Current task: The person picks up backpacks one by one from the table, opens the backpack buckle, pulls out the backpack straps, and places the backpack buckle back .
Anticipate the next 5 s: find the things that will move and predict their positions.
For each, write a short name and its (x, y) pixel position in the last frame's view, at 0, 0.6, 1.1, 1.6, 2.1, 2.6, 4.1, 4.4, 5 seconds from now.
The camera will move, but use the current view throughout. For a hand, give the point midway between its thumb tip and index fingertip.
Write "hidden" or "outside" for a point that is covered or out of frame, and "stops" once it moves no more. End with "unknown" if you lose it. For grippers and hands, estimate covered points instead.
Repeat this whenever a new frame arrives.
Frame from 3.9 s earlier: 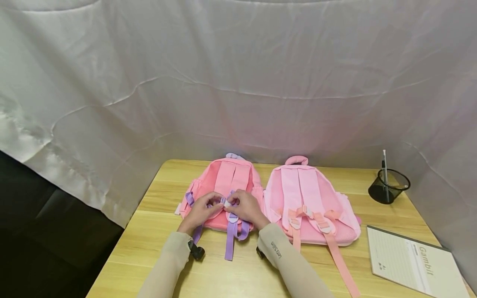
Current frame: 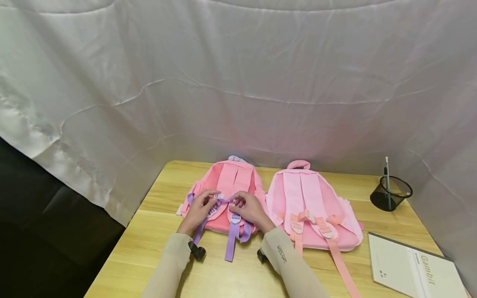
right hand: (232, 204) (234, 206) (233, 205) (233, 202) (230, 198) (230, 200) (224, 200) stops

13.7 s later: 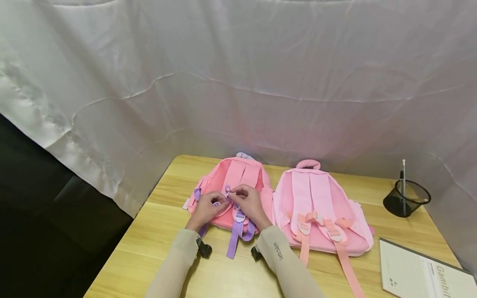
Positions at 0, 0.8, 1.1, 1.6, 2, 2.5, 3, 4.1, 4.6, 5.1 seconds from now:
right hand: (231, 193) (230, 194) (232, 191) (231, 193) (231, 193) (233, 192) (232, 192) (237, 188) (240, 189) (246, 190)

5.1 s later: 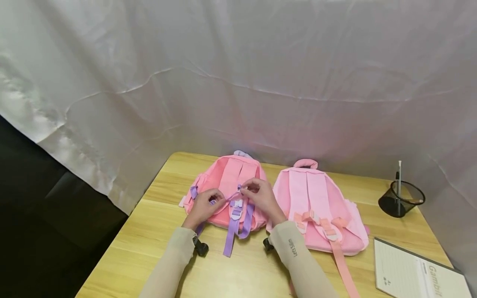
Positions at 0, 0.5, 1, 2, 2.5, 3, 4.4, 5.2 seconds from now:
left hand: (226, 200) (226, 200) (226, 200) (226, 200) (226, 201) (226, 201) (286, 208) (312, 213)
right hand: (243, 188) (246, 190) (246, 194) (245, 195) (245, 195) (246, 192) (321, 207) (314, 218)

